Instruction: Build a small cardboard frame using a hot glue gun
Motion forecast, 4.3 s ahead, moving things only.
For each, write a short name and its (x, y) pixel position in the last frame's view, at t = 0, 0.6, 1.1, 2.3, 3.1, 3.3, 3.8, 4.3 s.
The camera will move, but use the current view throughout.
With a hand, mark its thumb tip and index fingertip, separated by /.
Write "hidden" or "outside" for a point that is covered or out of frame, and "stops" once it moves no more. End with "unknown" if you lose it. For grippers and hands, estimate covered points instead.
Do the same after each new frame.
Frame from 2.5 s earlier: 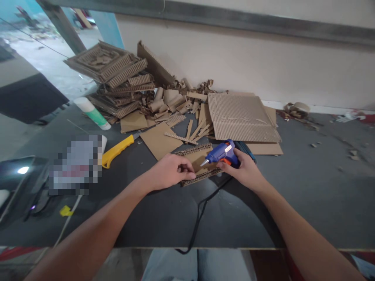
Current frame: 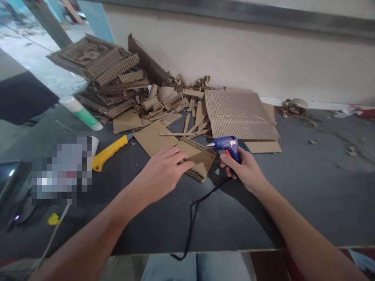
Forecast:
small cardboard frame with corrugated edges: (193, 158) (194, 159) (193, 159) (200, 152) (206, 155) (204, 148) (203, 145) (204, 145)
blue hot glue gun: (227, 145) (226, 146) (225, 147) (236, 143) (255, 143) (254, 143) (232, 145) (218, 152)
left hand: (185, 169)/(193, 168) (198, 176)/(200, 176) (195, 177)/(199, 177) (203, 179)/(210, 178) (194, 171)/(188, 166) (192, 163)/(184, 160) (190, 160)/(187, 151) (194, 164)/(192, 153)
right hand: (221, 155)/(225, 157) (220, 157)/(224, 158) (220, 158)/(225, 159) (219, 161)/(231, 158) (229, 152)/(239, 152) (231, 150)/(241, 150) (222, 158)/(230, 149) (214, 162)/(227, 160)

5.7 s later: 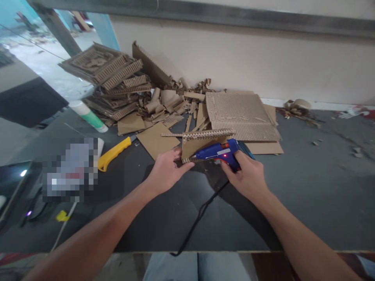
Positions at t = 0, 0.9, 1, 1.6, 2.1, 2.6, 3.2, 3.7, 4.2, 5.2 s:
small cardboard frame with corrugated edges: (204, 146) (201, 144) (200, 143) (197, 141) (192, 138) (190, 138) (189, 137) (185, 134) (183, 131) (190, 183)
blue hot glue gun: (220, 151) (225, 149) (225, 148) (229, 146) (234, 144) (236, 143) (240, 141) (251, 138) (251, 133) (233, 156)
left hand: (193, 163)/(191, 154) (190, 158)/(188, 146) (189, 157)/(187, 146) (185, 156)/(183, 148) (184, 155)/(181, 147) (182, 154)/(179, 146) (181, 153)/(178, 145) (183, 150)/(178, 143) (167, 135)/(164, 142) (187, 156)/(183, 153)
right hand: (224, 161)/(224, 154) (227, 158)/(230, 153) (228, 158)/(231, 155) (232, 156)/(235, 154) (235, 154)/(238, 150) (237, 153)/(239, 149) (241, 151)/(242, 145) (236, 149)/(247, 145) (236, 146)/(245, 149) (230, 164)/(240, 165)

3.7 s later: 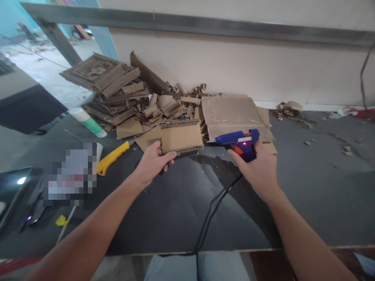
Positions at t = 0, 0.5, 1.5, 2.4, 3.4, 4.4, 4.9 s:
small cardboard frame with corrugated edges: (181, 137) (180, 135) (186, 187) (184, 185) (188, 176) (193, 148) (198, 151)
blue hot glue gun: (241, 140) (240, 136) (227, 156) stops
left hand: (180, 153)/(175, 146) (164, 139)/(162, 146) (184, 159)/(180, 156) (177, 156)/(177, 153) (179, 154)/(177, 147) (152, 143)/(175, 142) (192, 165)/(191, 168)
right hand: (230, 150)/(241, 146) (230, 148)/(239, 150) (226, 166)/(236, 166) (200, 187)/(204, 172) (204, 174)/(204, 162) (208, 156)/(213, 157) (212, 160)/(212, 155)

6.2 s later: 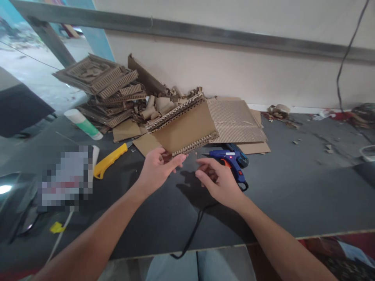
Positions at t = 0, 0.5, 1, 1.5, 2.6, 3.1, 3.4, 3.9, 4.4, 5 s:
small cardboard frame with corrugated edges: (184, 127) (191, 164) (184, 179) (189, 184) stops
narrow corrugated cardboard strip: (174, 140) (174, 140) (174, 140) (174, 140) (186, 158) (186, 159) (187, 160) (188, 159) (185, 158) (183, 158)
left hand: (187, 157)/(183, 159) (152, 138)/(177, 141) (176, 157)/(177, 152) (178, 162)/(177, 152) (181, 166)/(176, 157) (181, 167)/(178, 161) (180, 164)/(182, 160) (178, 161)/(181, 161) (183, 162)/(184, 160) (180, 162)/(183, 163)
right hand: (198, 173)/(196, 168) (206, 166)/(208, 174) (206, 163)/(206, 166) (188, 143)/(182, 143) unknown

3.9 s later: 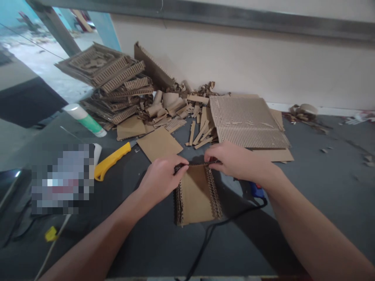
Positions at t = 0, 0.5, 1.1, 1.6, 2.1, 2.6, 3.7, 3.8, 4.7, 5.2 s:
blue hot glue gun: (257, 189) (257, 189) (257, 189) (257, 189) (257, 189) (257, 189) (236, 159) (235, 155) (239, 153) (239, 153)
narrow corrugated cardboard strip: (196, 164) (193, 164) (192, 165) (186, 161) (189, 159) (187, 158) (190, 160) (190, 160) (180, 160) (179, 158)
blue and black utility knife: (260, 165) (260, 165) (260, 165) (260, 165) (259, 168) (301, 180) (244, 145) (245, 140) (211, 174) (209, 176)
large corrugated cardboard sheet: (246, 123) (246, 123) (246, 123) (246, 123) (246, 123) (246, 123) (253, 121) stops
left hand: (186, 166)/(188, 165) (192, 169)/(192, 166) (188, 169)/(192, 170) (186, 165)/(186, 166) (187, 163)/(185, 162) (187, 162)/(183, 162) (188, 165)/(186, 164) (188, 165)/(186, 164) (184, 161)/(180, 161) (184, 160)/(180, 162)
right hand: (212, 165)/(209, 167) (203, 162)/(203, 166) (203, 164)/(199, 165) (270, 157)/(265, 159) (253, 161)/(251, 160) (287, 172)/(280, 174) (233, 151)/(243, 148) (233, 148)/(244, 145) (214, 184)/(210, 172) (213, 186)/(208, 174)

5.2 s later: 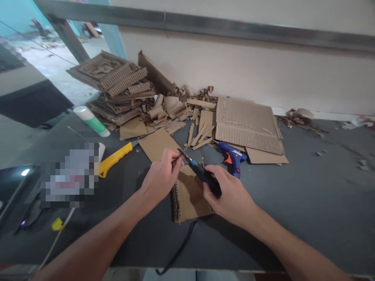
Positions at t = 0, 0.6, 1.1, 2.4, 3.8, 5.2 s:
narrow corrugated cardboard strip: (177, 158) (177, 157) (174, 156) (165, 148) (212, 165) (212, 172)
blue and black utility knife: (202, 173) (199, 171) (199, 172) (216, 157) (233, 156) (229, 164)
left hand: (181, 160)/(178, 161) (181, 160)/(179, 162) (177, 156)/(174, 158) (170, 148)/(170, 142) (211, 175)/(203, 185) (216, 179)/(221, 187)
right hand: (208, 184)/(204, 173) (207, 183)/(196, 162) (207, 184)/(197, 164) (216, 167)/(217, 149) (219, 163)/(222, 161) (212, 171)/(219, 168)

